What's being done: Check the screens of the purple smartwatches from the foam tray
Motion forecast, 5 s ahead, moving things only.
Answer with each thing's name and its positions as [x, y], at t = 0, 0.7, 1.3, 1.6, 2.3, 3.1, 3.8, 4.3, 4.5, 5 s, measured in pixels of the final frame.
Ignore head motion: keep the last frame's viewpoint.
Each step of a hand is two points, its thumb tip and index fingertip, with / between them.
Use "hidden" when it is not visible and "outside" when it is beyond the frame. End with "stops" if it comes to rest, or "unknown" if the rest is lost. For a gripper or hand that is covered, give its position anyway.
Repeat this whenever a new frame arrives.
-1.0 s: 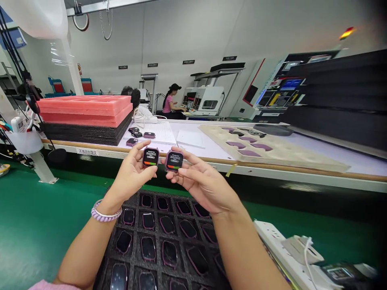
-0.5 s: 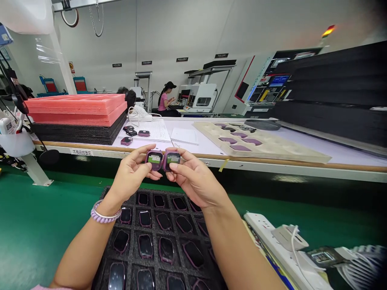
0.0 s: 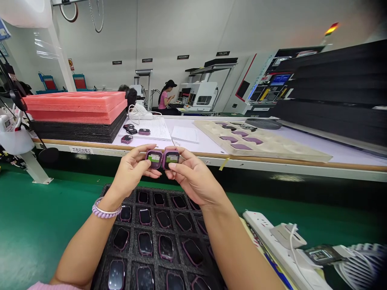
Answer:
purple smartwatch: [154, 160] [151, 158] [144, 151] [138, 148] [143, 149] [143, 153] [146, 155] [143, 154] [141, 154] [138, 153]
purple smartwatch: [171, 160] [170, 159] [170, 156] [171, 156] [178, 154] [177, 156] [178, 158] [172, 161] [170, 162] [164, 165]
left hand: [154, 163]/[156, 146] [149, 160]/[152, 145] [146, 160]/[144, 137] [142, 157]/[138, 135] [154, 159]/[141, 137] [151, 158]/[143, 142] [148, 156]/[146, 142] unknown
right hand: [166, 165]/[166, 150] [166, 164]/[165, 150] [167, 164]/[167, 147] [170, 163]/[169, 149] [176, 166]/[176, 141] [176, 163]/[174, 143] [175, 161]/[173, 145] unknown

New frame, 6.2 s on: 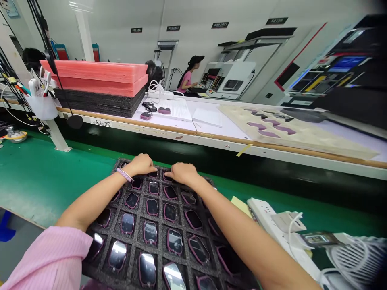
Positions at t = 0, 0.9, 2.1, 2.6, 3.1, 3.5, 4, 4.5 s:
left hand: [154, 169]/[151, 168] [159, 176]/[157, 171] [155, 179]/[154, 171] stops
right hand: [165, 172]/[171, 175] [166, 182]/[160, 173] [169, 183]/[161, 173] stops

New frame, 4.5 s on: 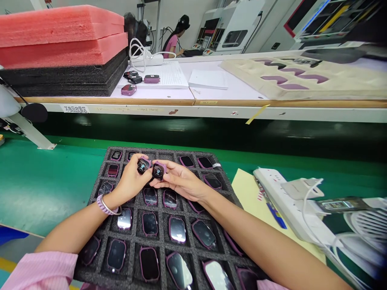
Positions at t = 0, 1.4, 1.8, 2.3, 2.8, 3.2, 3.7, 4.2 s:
purple smartwatch: [143, 166] [151, 165] stops
purple smartwatch: [158, 171] [166, 166] stops
right hand: [163, 176]/[153, 162] [165, 169]/[161, 158] stops

